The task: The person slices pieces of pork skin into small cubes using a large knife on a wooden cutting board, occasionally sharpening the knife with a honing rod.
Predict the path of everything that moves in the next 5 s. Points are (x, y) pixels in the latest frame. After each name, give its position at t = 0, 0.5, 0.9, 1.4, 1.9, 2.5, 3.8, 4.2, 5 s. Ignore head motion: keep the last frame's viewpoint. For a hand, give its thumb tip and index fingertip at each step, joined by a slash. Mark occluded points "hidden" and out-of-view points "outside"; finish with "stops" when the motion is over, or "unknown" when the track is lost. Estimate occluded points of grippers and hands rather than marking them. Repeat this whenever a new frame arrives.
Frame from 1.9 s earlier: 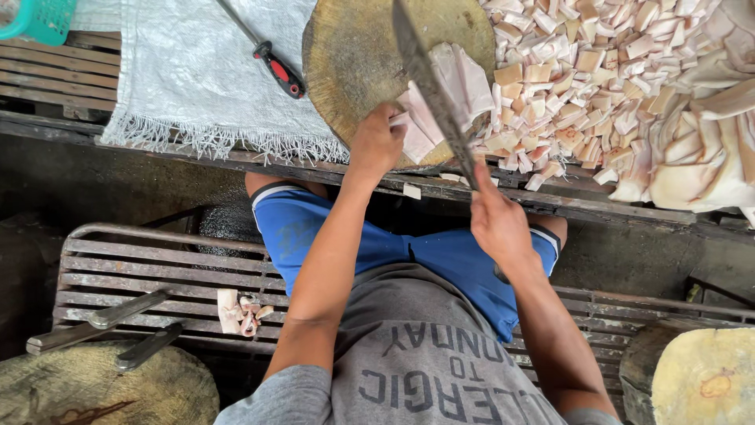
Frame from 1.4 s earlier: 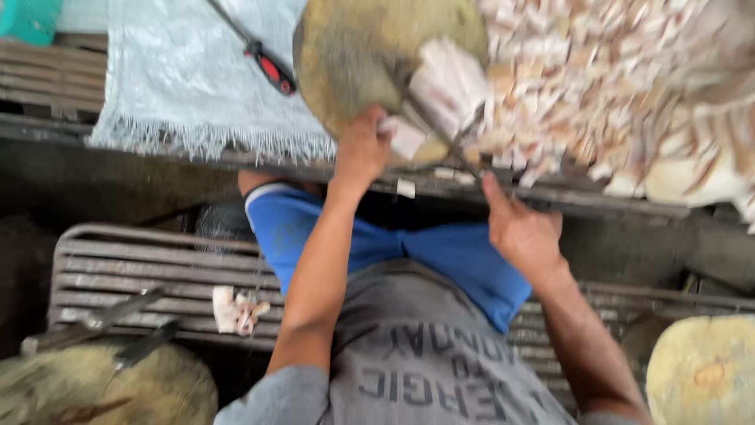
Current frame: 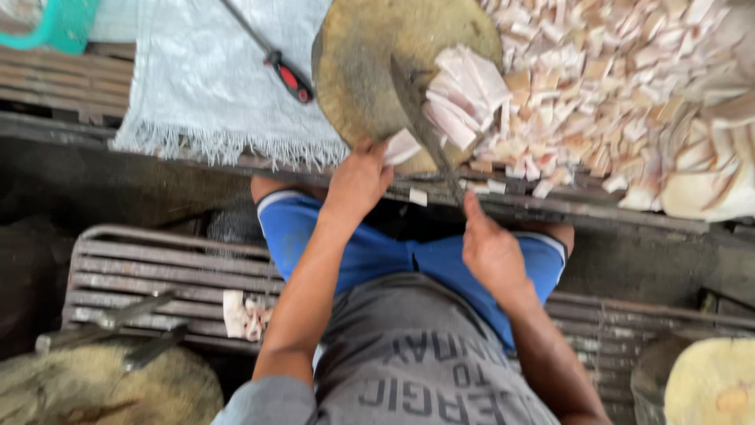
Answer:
large machete-like knife: (439, 156) (454, 144) (535, 127) (496, 122) (457, 156) (537, 162) (560, 111) (523, 121) (439, 153)
pork skin strip: (400, 146) (402, 140) (405, 134) (410, 137) (415, 133) (415, 133) hidden hidden hidden
pork skin strip: hidden hidden hidden hidden (459, 113) (456, 106) (410, 139) (412, 137) (405, 147)
left hand: (390, 168)/(385, 146) (393, 159)/(385, 138) (399, 155)/(388, 134) (404, 160)/(388, 134) (403, 153)/(387, 126) (451, 88)/(454, 74) (391, 159)/(389, 141) (396, 158)/(391, 140) (392, 166)/(378, 144)
right hand: (466, 228)/(467, 191) (476, 211)/(494, 181) (521, 221)/(549, 189) (513, 226)/(526, 187) (480, 215)/(487, 177) (529, 222)/(549, 188) (506, 212)/(537, 191) (515, 222)/(541, 191) (464, 231)/(468, 195)

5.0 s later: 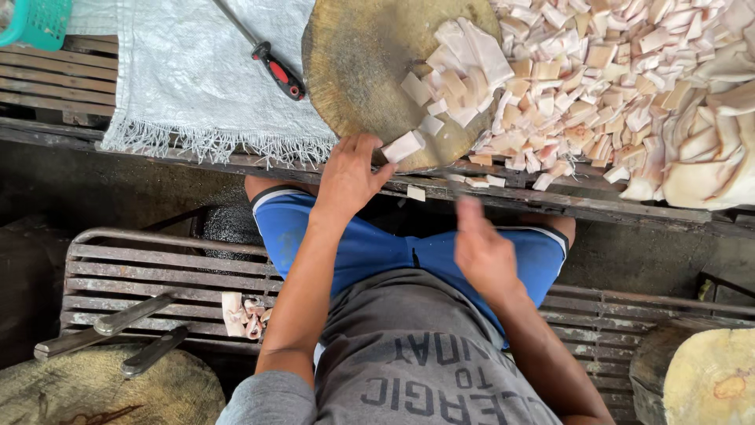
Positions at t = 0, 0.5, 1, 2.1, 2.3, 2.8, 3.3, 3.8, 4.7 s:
large machete-like knife: (439, 153) (536, 137) (533, 147) (473, 126) (474, 132) (488, 124) (441, 150) (474, 129) (511, 129)
pork skin strip: (453, 104) (454, 95) (457, 89) (406, 131) (413, 128) (408, 128) (402, 138) (409, 135) (430, 119)
left hand: (392, 167)/(377, 145) (431, 81)/(451, 64) (447, 67)/(431, 42) (408, 148)/(397, 122) (417, 154)/(417, 129) (404, 152)/(394, 104) (387, 155)/(384, 126) (393, 155)/(388, 129) (407, 105)/(413, 77)
right hand: (466, 232)/(470, 197) (529, 204)/(547, 166) (526, 207)/(544, 172) (490, 194)/(498, 160) (488, 202)/(499, 166) (496, 206)/(514, 166) (472, 224)/(476, 189) (477, 223)/(488, 190) (513, 214)/(534, 175)

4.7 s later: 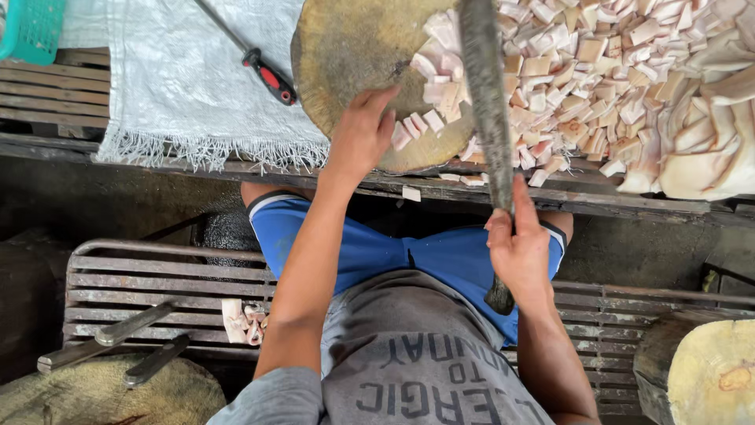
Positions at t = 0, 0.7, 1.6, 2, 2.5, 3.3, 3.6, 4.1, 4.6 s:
large machete-like knife: (494, 136) (527, 143) (466, 140) (464, 141) (476, 120) (515, 125) (641, 166) (503, 135) (445, 156)
pork skin strip: (446, 33) (453, 50) (401, 128) (420, 105) (412, 142) (404, 142) (392, 148) stops
left hand: (390, 116)/(394, 88) (431, 52)/(426, 42) (385, 134)/(377, 125) (424, 117)/(416, 100) (406, 158)/(406, 135) (387, 169)/(385, 150) (364, 171)/(369, 152) (373, 168)/(374, 143) (379, 171)/(376, 155)
right hand: (501, 219)/(519, 179) (521, 213)/(542, 180) (488, 203)/(494, 168) (481, 206)/(492, 173) (493, 214)/(512, 174) (519, 214)/(542, 174) (566, 241)/(630, 226) (511, 240)/(531, 199) (480, 235)/(485, 197)

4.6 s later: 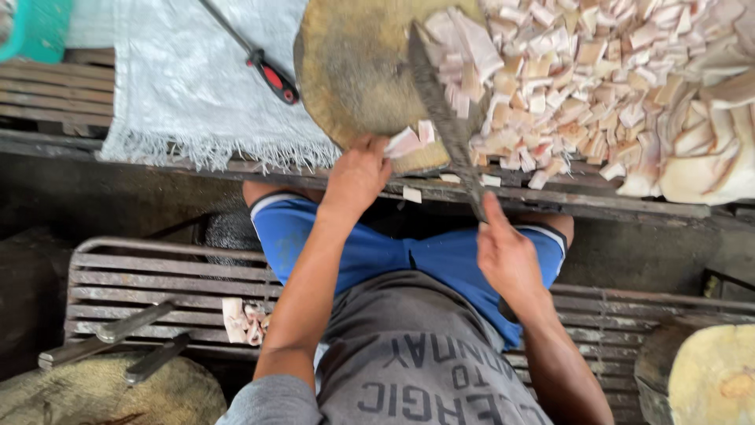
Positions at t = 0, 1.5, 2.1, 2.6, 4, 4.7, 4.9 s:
large machete-like knife: (454, 148) (547, 140) (550, 157) (454, 175) (574, 108) (429, 142) (462, 122)
pork skin strip: (406, 141) (416, 126) (416, 126) (428, 118) hidden hidden hidden
pork skin strip: (446, 31) (446, 31) (471, 21) hidden (404, 131) (411, 130) (411, 131)
left hand: (387, 161)/(385, 144) (427, 48)/(436, 33) (462, 11)/outside unknown
right hand: (488, 228)/(494, 190) (536, 220)/(560, 181) (541, 225)/(564, 192) (493, 241)/(494, 208) (508, 216)/(528, 193) (469, 214)/(480, 180) (491, 219)/(504, 182)

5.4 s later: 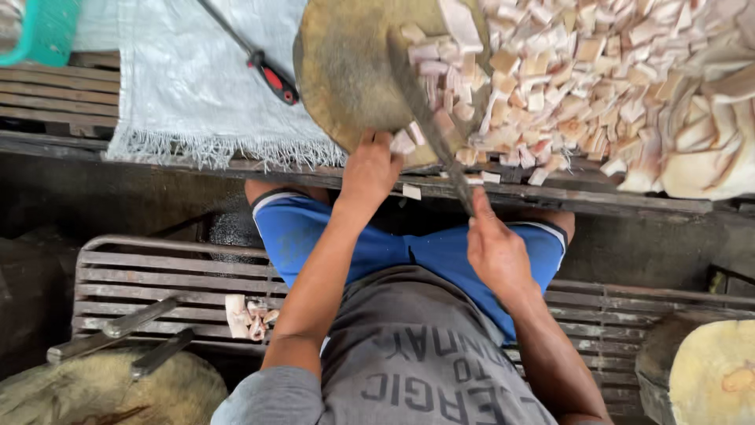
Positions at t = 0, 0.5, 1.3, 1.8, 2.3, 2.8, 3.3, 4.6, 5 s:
large machete-like knife: (442, 148) (424, 162) (533, 159) (471, 185) (457, 151) (567, 114) (556, 123) (475, 135) (458, 147)
pork skin strip: (403, 141) (488, 101) (488, 101) (488, 101) hidden hidden hidden hidden hidden
tapered pork skin strip: (460, 24) (460, 24) (481, 36) outside (401, 141) (390, 145) (396, 142) (393, 153) (400, 155)
left hand: (400, 158)/(388, 141) (381, 164)/(360, 138) (479, 23)/outside outside (390, 152)/(385, 129) (375, 172)/(367, 154) (383, 165)/(380, 148) (384, 170)/(377, 156) (377, 162)/(370, 156)
right hand: (474, 229)/(481, 192) (463, 233)/(464, 194) (533, 210)/(552, 178) (504, 253)/(514, 216) (485, 215)/(489, 179) (504, 222)/(531, 201) (518, 232)/(548, 202) (474, 237)/(489, 209) (486, 243)/(494, 209)

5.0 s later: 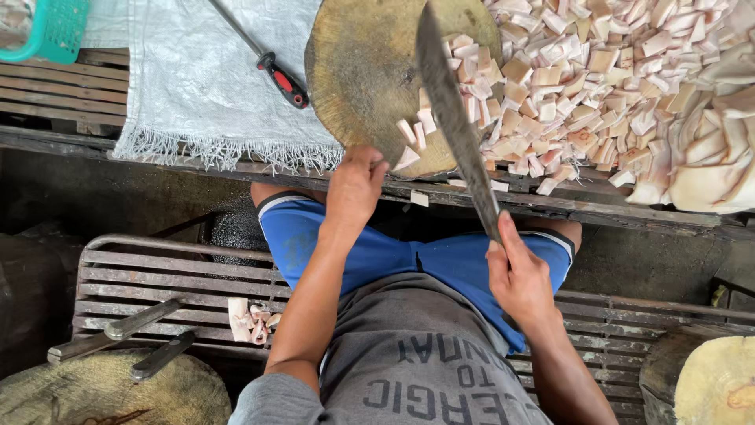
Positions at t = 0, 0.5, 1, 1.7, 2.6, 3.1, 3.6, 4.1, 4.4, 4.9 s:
large machete-like knife: (465, 151) (523, 83) (494, 96) (475, 136) stops
small heap of pork skin cubes: (470, 80) (526, 17) hidden hidden hidden hidden hidden hidden hidden hidden
left hand: (384, 165)/(376, 159) (417, 140)/(407, 104) (484, 93)/(484, 60) (693, 173)/(692, 144) outside outside outside outside outside outside
right hand: (491, 249)/(501, 215) (556, 152)/(554, 119) (515, 159)/(523, 120) (699, 224)/(714, 205) outside outside outside outside outside outside/(742, 275)

